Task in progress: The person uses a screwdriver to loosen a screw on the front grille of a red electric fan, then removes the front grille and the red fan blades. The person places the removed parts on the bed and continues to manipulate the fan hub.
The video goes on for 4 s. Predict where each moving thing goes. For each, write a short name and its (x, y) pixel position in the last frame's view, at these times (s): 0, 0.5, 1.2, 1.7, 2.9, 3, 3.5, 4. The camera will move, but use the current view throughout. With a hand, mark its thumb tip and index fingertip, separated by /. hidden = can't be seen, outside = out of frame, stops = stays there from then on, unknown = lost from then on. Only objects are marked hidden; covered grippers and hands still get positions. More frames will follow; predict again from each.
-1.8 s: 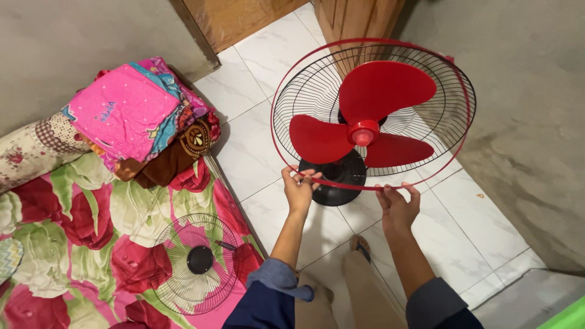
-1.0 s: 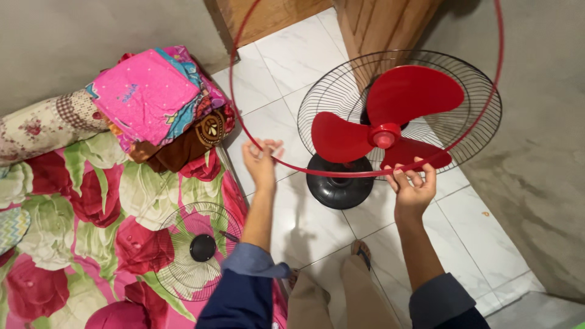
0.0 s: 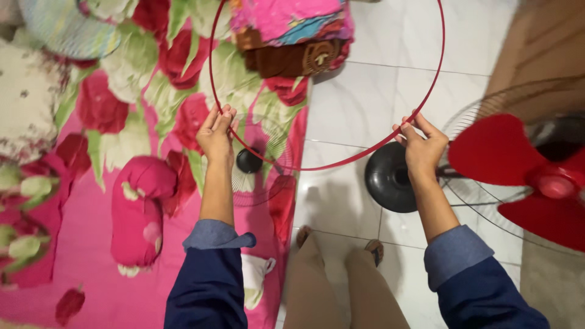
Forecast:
red plastic grille rim ring: (326, 55) (260, 102) (256, 133) (251, 139) (257, 142) (256, 143) (267, 179) (267, 179)
left hand: (227, 115)/(218, 104) (206, 166)/(195, 160) (232, 184)/(217, 178) (234, 184)/(223, 179) (243, 184)/(230, 182) (241, 185)/(230, 183) (238, 182)/(236, 180) (252, 171)/(261, 181)
right hand: (405, 123)/(410, 111) (331, 123)/(332, 115) (304, 130)/(303, 125) (298, 130)/(298, 125) (299, 136)/(301, 121) (301, 136)/(301, 121) (304, 138)/(304, 125) (314, 146)/(315, 137)

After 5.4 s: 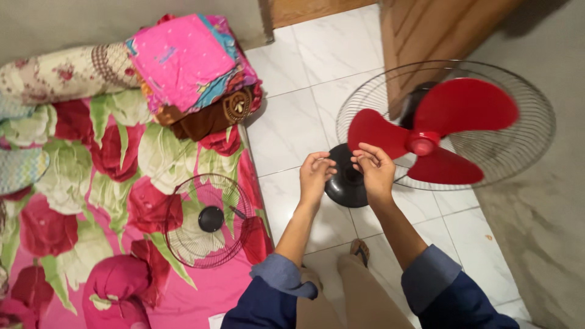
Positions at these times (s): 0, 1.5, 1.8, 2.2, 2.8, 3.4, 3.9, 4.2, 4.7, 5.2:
red three-blade fan propeller: (426, 133) (430, 135) (420, 136) (413, 136) (421, 134) stops
red blade hub cap: (421, 146) (415, 147) (410, 153) (409, 151) (415, 149) (411, 150) (409, 148) (406, 150) (414, 149) (412, 147)
left hand: (326, 161)/(328, 155) (391, 149)/(391, 129) (390, 150)/(383, 136) (382, 149)/(377, 142) (398, 129)/(380, 149) stops
right hand: (362, 156)/(360, 146) (412, 151)/(404, 154) (403, 151)/(403, 158) (400, 151)/(404, 158) (405, 149)/(403, 161) (405, 148)/(398, 158) (413, 146)/(396, 156) (412, 148)/(398, 158) (405, 149)/(410, 161) (398, 149)/(410, 158)

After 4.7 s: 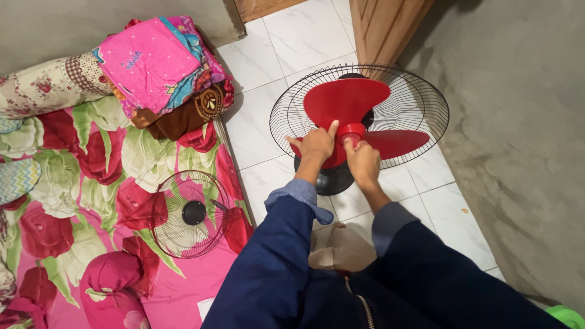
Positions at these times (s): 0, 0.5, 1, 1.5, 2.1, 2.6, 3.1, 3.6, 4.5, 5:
right hand: (347, 140)/(355, 151) (342, 141)/(355, 148) (347, 138)/(348, 153) (357, 139)/(344, 150) (343, 148)/(355, 143) (345, 143)/(355, 145) (349, 139)/(354, 146) (345, 147)/(354, 142) (346, 146)/(357, 138) (345, 146)/(352, 139)

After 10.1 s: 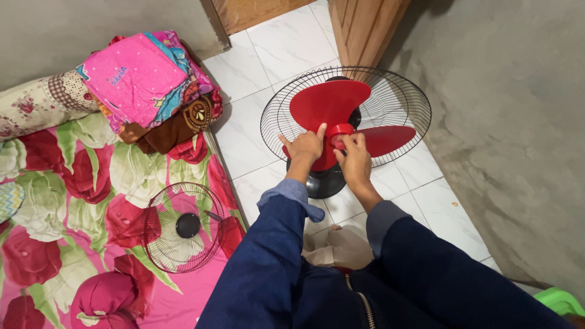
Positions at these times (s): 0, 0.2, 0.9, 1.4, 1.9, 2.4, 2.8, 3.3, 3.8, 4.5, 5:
left hand: (322, 124)/(313, 146) (322, 124)/(313, 146) (322, 125)/(313, 148) (322, 130)/(316, 154) (319, 134)/(320, 152) stops
right hand: (334, 152)/(341, 140) (335, 149)/(344, 142) (345, 145)/(343, 147) (337, 153)/(347, 142) (339, 148)/(349, 146) (345, 144)/(341, 148) (332, 152)/(349, 142) (338, 145)/(350, 145) (348, 143)/(341, 149) (336, 146)/(347, 142) (344, 144)/(341, 148)

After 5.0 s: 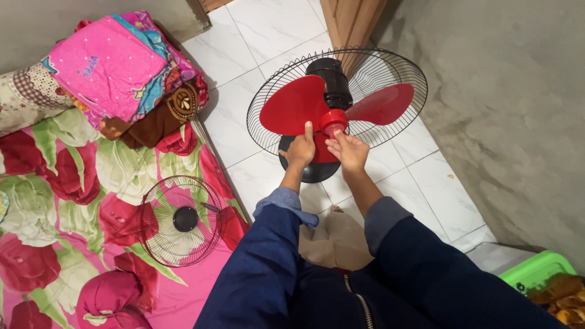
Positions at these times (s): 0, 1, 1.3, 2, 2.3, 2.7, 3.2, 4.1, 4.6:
right hand: (339, 131)/(335, 136) (333, 132)/(342, 131) (339, 129)/(337, 132) (330, 137)/(336, 127) (331, 133)/(340, 129) (338, 131)/(336, 133) (329, 140)/(342, 127) (339, 134)/(336, 137) (326, 142)/(339, 130)

